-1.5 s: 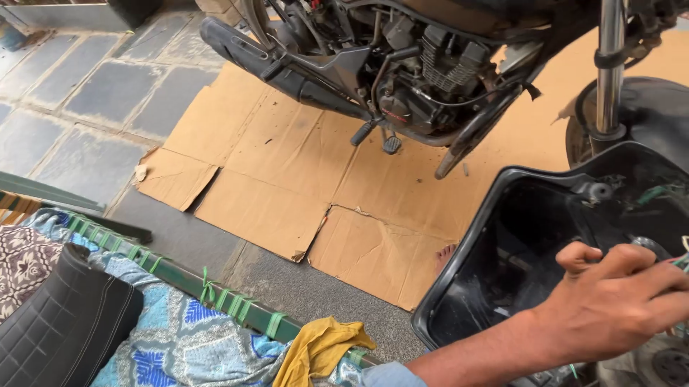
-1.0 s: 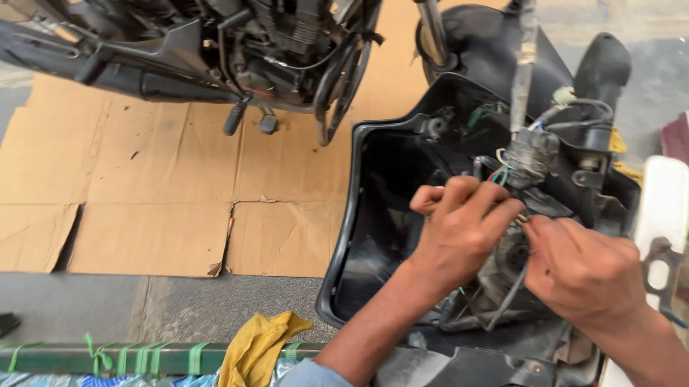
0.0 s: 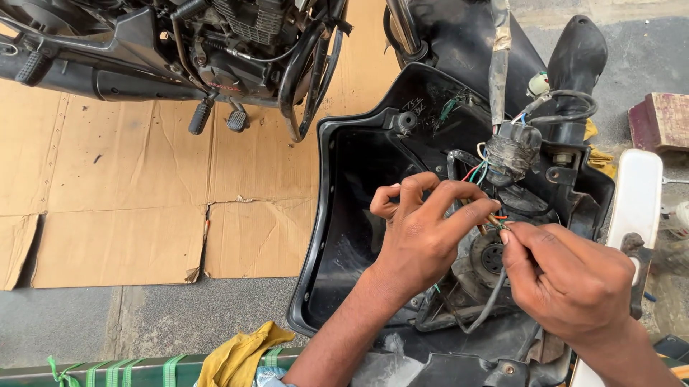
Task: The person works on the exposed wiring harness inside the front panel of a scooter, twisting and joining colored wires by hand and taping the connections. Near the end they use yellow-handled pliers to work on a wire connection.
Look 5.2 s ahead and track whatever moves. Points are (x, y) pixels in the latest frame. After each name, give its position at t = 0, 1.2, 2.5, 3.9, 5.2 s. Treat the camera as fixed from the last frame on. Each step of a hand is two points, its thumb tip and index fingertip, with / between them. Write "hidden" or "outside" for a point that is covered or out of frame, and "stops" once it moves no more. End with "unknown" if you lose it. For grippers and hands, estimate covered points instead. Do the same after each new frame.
grey sleeved cable with white plug: (494, 295) (490, 300) (475, 295) (484, 290) (481, 289)
left hand: (463, 217)/(491, 206) (458, 223)/(494, 215) (464, 236)/(468, 231) (468, 218)/(492, 209) (452, 214)/(476, 209)
right hand: (510, 233)/(515, 228) (509, 245)/(514, 235) (511, 235)/(510, 222) (511, 225)/(509, 219) (497, 233)/(498, 224)

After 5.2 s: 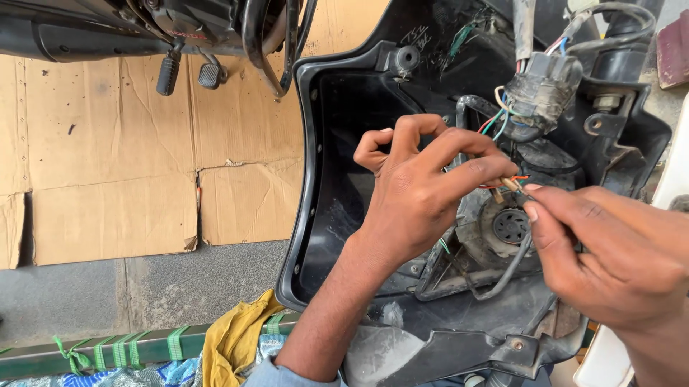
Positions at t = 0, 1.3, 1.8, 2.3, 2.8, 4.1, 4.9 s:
bundle of colored wires with bullet connectors: (506, 172) (509, 174) (502, 167) (505, 163) (489, 140) (498, 165) (494, 165)
grey sleeved cable with white plug: (515, 264) (517, 266) (494, 265) (490, 253) (487, 279) (509, 260) (496, 248)
left hand: (474, 173)/(507, 164) (479, 196)/(510, 179) (469, 184)/(499, 167) (493, 168)/(486, 180) (490, 174)/(487, 172) (428, 165)/(442, 164) (503, 278)/(481, 263)
right hand: (535, 192)/(538, 181) (548, 208)/(552, 195) (540, 210)/(548, 205) (554, 203)/(562, 205) (542, 203)/(543, 198) (547, 218)/(552, 206) (543, 250)/(526, 225)

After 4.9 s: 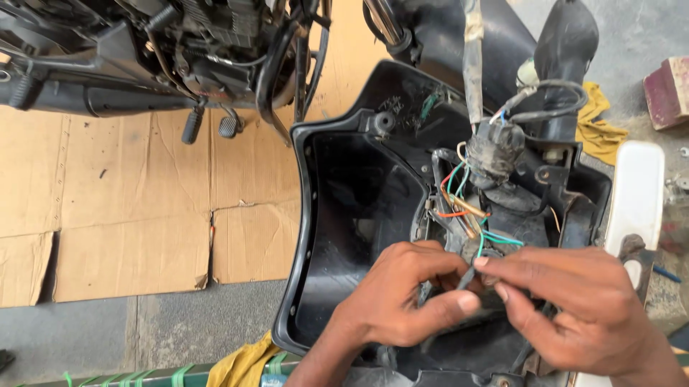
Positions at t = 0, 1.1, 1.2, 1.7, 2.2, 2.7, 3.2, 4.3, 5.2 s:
grey sleeved cable with white plug: (467, 279) (452, 309) (452, 310) (448, 333) (447, 329) (452, 324) (415, 323) (440, 356) hidden
left hand: (471, 306)/(455, 294) (490, 232)/(486, 242) (489, 231)/(482, 245) (465, 226)/(463, 239) (469, 261)/(474, 261) (478, 262)/(468, 268) (465, 271)/(451, 264) (488, 291)/(478, 283) unknown
right hand: (509, 282)/(492, 259) (510, 284)/(483, 260) (511, 285)/(481, 263) (499, 308)/(473, 278) (506, 299)/(480, 274) (497, 260)/(491, 244) (510, 257)/(503, 241) (508, 275)/(500, 254) (496, 272)/(498, 258)

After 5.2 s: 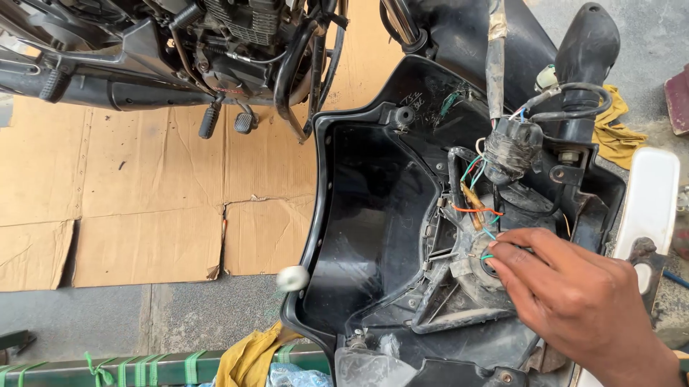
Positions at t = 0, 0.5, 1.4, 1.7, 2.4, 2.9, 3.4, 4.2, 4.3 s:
bundle of colored wires with bullet connectors: (476, 204) (470, 204) (469, 204) (467, 203) (465, 208) (458, 208) (451, 199) (457, 206) (456, 206)
right hand: (497, 265)/(500, 251) (503, 263)/(497, 245) (496, 266)/(499, 246) (506, 262)/(511, 239) (482, 236)/(486, 210) (494, 260)/(490, 242) (502, 251)/(504, 241) (498, 249)/(501, 236) (497, 250)/(501, 236)

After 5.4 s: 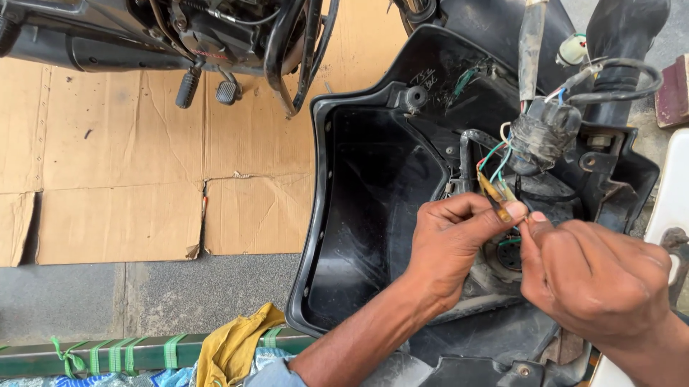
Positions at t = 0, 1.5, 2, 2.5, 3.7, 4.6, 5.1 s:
bundle of colored wires with bullet connectors: (498, 193) (492, 192) (493, 189) (497, 190) (488, 186) (493, 176) (494, 180)
left hand: (513, 210)/(508, 225) (512, 210)/(502, 224) (507, 207)/(496, 224) (518, 210)/(510, 228) (508, 196)/(508, 213) (519, 194)/(528, 200) (525, 202)/(528, 204)
right hand: (532, 224)/(556, 252) (529, 223)/(533, 211) (530, 224)/(535, 212) (539, 225)/(545, 224) (533, 225)/(539, 216) (537, 211)/(554, 232) (533, 212)/(553, 230)

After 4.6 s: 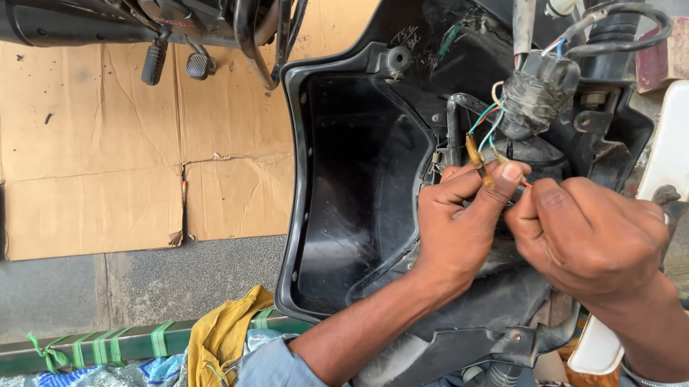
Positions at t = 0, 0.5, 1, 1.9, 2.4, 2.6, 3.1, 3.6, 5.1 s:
left hand: (515, 173)/(523, 178) (521, 181)/(524, 183) (506, 179)/(518, 166) (504, 178)/(514, 177) (499, 182)/(513, 179) (504, 183)/(513, 179) (510, 189)/(519, 179) (517, 179)/(510, 195) (515, 187)/(519, 178)
right hand: (533, 189)/(551, 211) (529, 191)/(550, 209) (537, 190)/(547, 191) (535, 203)/(545, 193) (531, 203)/(548, 202) (531, 199)/(548, 201) (538, 200)/(550, 202) (532, 196)/(544, 199) (526, 195)/(538, 204)

